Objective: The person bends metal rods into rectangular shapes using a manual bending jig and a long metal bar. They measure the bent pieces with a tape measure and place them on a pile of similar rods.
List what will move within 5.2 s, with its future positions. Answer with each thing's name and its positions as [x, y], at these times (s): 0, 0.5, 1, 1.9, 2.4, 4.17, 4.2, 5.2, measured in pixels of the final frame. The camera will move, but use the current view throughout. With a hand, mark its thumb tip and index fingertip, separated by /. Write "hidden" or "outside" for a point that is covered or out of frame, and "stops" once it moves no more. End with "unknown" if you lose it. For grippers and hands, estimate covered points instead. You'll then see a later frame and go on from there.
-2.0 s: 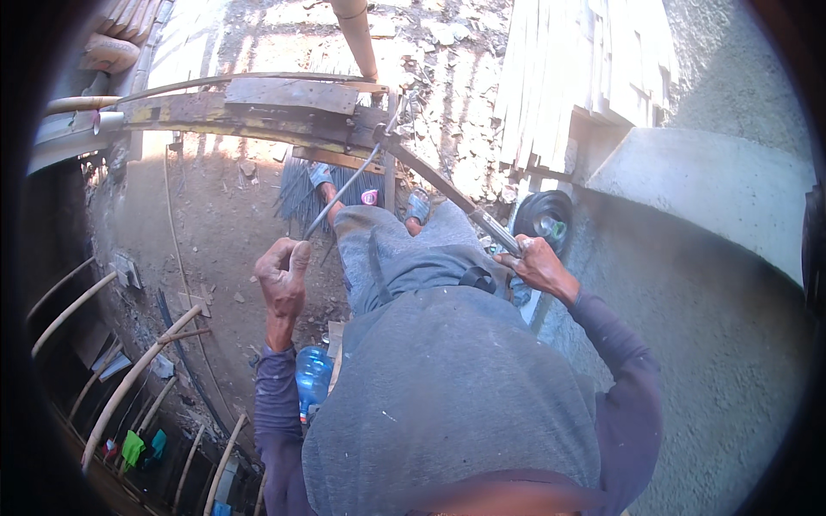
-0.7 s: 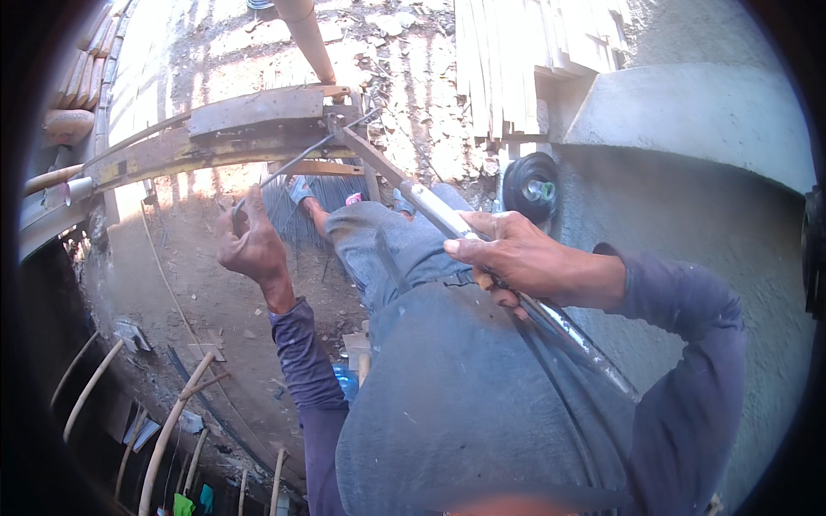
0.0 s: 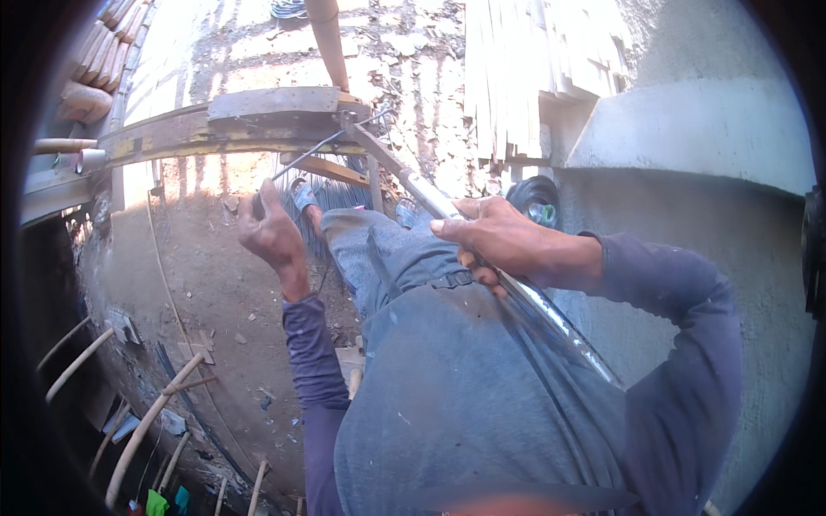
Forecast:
long metal bending bar: [441, 209] [483, 140] [464, 159] [467, 131] [464, 138] [433, 61] [434, 63] [447, 83]
bent steel rod: [314, 150] [296, 129] [284, 116] [299, 118] [301, 117] [299, 134] [299, 134] [295, 127]
left hand: [267, 179]/[271, 184] [230, 151]/[234, 147] [237, 128]/[234, 122] [256, 134]/[255, 132] stops
right hand: [439, 228]/[448, 231] [498, 195]/[498, 171] [484, 212]/[485, 189] [488, 194]/[490, 172] [490, 198]/[492, 177] [458, 29]/[457, 28] [460, 31]/[459, 30] [496, 49]/[495, 46]

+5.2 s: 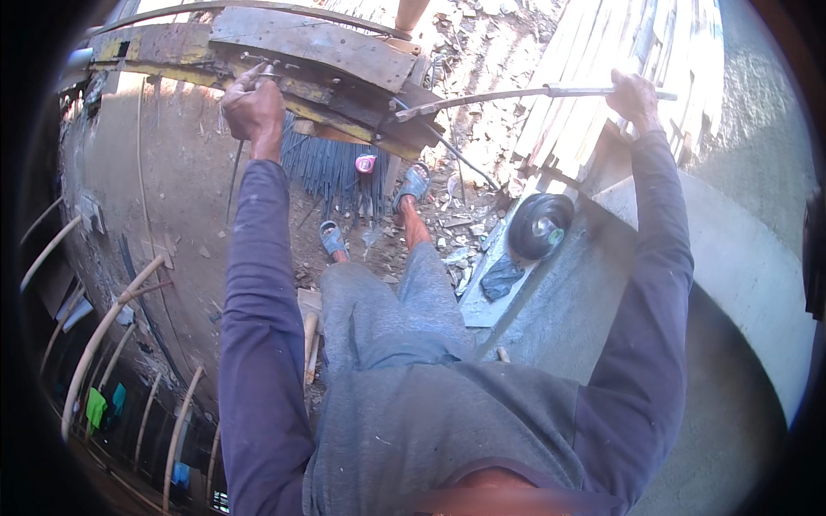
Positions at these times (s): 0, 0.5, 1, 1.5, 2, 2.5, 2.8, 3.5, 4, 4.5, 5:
long metal bending bar: [539, 90] [529, 169] [533, 178] [506, 187] [455, 218] [482, 205] [465, 213] [472, 199] [490, 194] [494, 226] [575, 174]
bent steel rod: [329, 75] [331, 73] [336, 65] [334, 69] [337, 61] [336, 64] [334, 65] [319, 66] [325, 61] [297, 44] [183, 26]
left hand: [265, 75]/[264, 68] [272, 69]/[270, 62] [273, 63]/[273, 55] [270, 68]/[271, 59] [276, 65]/[275, 59] [274, 64]/[272, 58] [274, 66]/[273, 59] [266, 82]/[264, 72] [261, 66]/[260, 74] [213, 83]/[231, 79] [115, 174]/[118, 155]
right hand: [616, 90]/[616, 85] [575, 211]/[580, 209] [570, 221]/[576, 218] [550, 230]/[553, 236] [480, 280]/[483, 288] [510, 263]/[518, 268] [484, 281]/[493, 281] [498, 267]/[508, 266] [483, 272]/[491, 273] [449, 298]/[458, 287] [478, 277]/[491, 255]

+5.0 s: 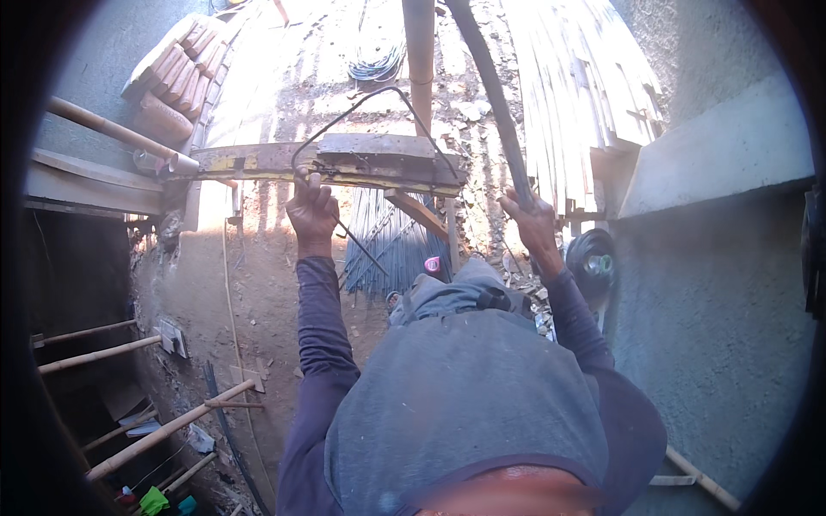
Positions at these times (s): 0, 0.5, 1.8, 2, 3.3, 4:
long metal bending bar: [507, 129] [431, 124] [489, 195] [510, 188] [521, 213] [535, 179]
bent steel rod: [346, 114] [344, 149] [348, 184] [354, 175] [367, 187] [370, 188]
left hand: [297, 179]/[304, 167] [305, 196]/[315, 191] [313, 216]/[320, 219] [337, 208]/[343, 211] [358, 211]/[367, 217] [367, 196]/[368, 197]
right hand: [502, 202]/[506, 195] [451, 190]/[452, 182] [494, 245]/[501, 245] [521, 249]/[528, 251] [545, 257]/[553, 255] [576, 221]/[586, 221]

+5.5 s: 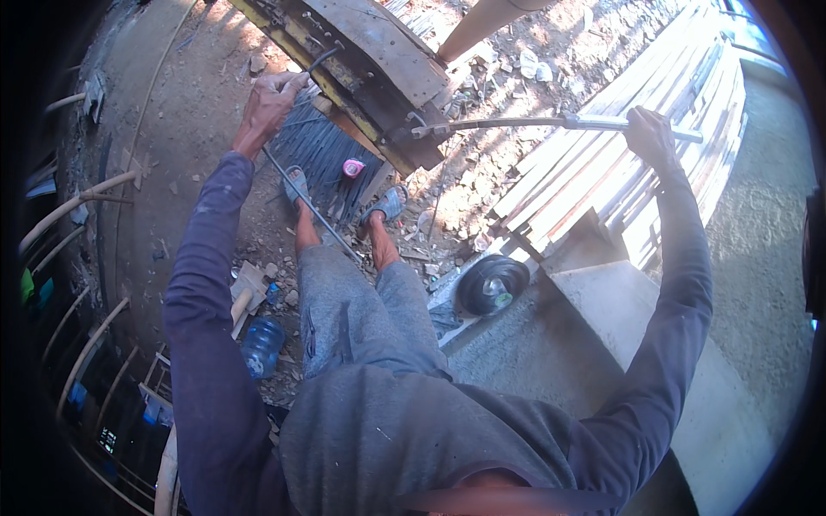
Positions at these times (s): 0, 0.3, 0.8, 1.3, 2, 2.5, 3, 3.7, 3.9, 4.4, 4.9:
long metal bending bar: [561, 121] [554, 132] [548, 138] [529, 184] [501, 210] [474, 224] [466, 233] [461, 238] [450, 241] [408, 239] [473, 241]
bent steel rod: [311, 67] [313, 66] [313, 64] [319, 59] [325, 55] [326, 59] [331, 55] [329, 55] [331, 55] [335, 53] [324, 59]
left hand: [305, 75]/[304, 84] [303, 76]/[301, 86] [303, 75]/[305, 77] [308, 71]/[309, 75] [313, 67]/[314, 66] [314, 67]/[317, 69] [317, 67]/[319, 73] [318, 66]/[320, 72] [318, 66]/[319, 74] [321, 65]/[322, 68] [310, 73]/[311, 82]
right hand: [632, 123]/[633, 122] [620, 136]/[624, 137] [614, 149]/[619, 151] [577, 218]/[581, 213] [537, 262]/[540, 264] [495, 272]/[497, 278] [482, 282]/[479, 293] [483, 289]/[480, 300] [470, 292]/[464, 306] [400, 305]/[403, 306] [446, 300]/[449, 309]

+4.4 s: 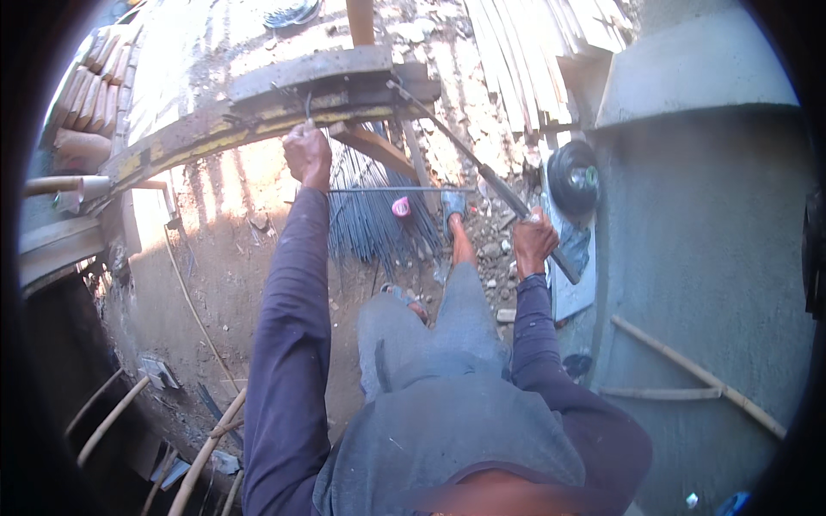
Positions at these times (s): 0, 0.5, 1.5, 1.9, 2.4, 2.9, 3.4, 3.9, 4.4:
long metal bending bar: [484, 170] [517, 118] [516, 86] [474, 37] outside outside [350, 14] [361, 39] [387, 46]
bent steel rod: [308, 108] [305, 118] [194, 109] [278, 91] [318, 40] [317, 71] [299, 99] [308, 122] [312, 122]
left hand: [308, 121]/[310, 127] [306, 134]/[312, 139] [206, 117]/[218, 100] [242, 82]/[247, 71] [254, 94]/[272, 69] [307, 104]/[291, 103] [305, 150]/[314, 166] [311, 161]/[321, 175] [314, 148]/[324, 169]
right hand: [531, 218]/[534, 217] [551, 171]/[560, 178] [557, 139]/[561, 144] [529, 102]/[522, 95] [465, 55]/[445, 36] [481, 61]/[478, 50] [409, 49]/[415, 41] [420, 75]/[429, 68] [439, 77]/[445, 67]

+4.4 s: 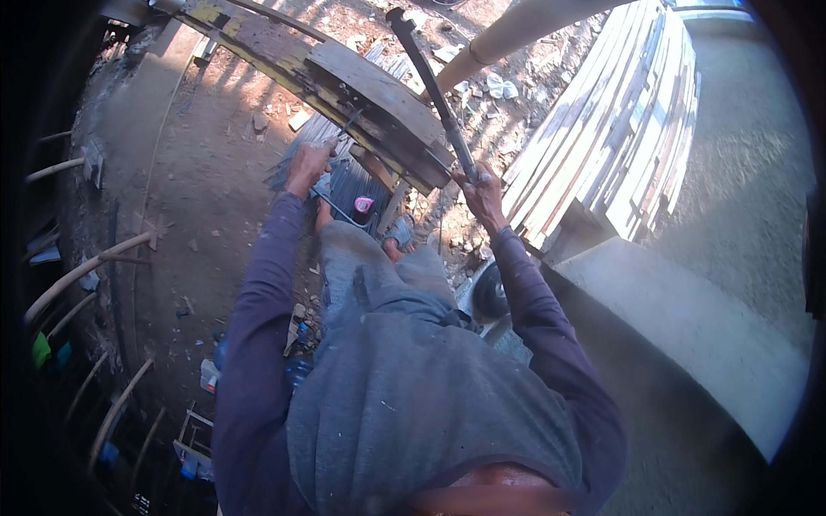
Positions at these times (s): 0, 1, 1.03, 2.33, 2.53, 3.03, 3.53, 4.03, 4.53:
long metal bending bar: [447, 119] [546, 185] [546, 183] [528, 149] [528, 156] [487, 227] [491, 232] [483, 235] [463, 257]
bent steel rod: [348, 124] [350, 121] [350, 122] [348, 114] [349, 113] [357, 109] [347, 119] [341, 125] [342, 126]
left hand: [335, 141]/[329, 158] [348, 121]/[339, 146] [348, 122]/[338, 147] [348, 120]/[336, 133] [348, 119]/[335, 130] [355, 117]/[344, 131] [328, 147]/[322, 148] [320, 153]/[319, 158] [323, 153]/[322, 158]
right hand: [455, 174]/[467, 169] [586, 197]/[590, 197] [588, 194]/[592, 194] [562, 150]/[576, 143] [568, 151]/[574, 144] [516, 262]/[518, 268] [502, 265]/[516, 270] [494, 276]/[511, 282] [460, 295]/[483, 308]

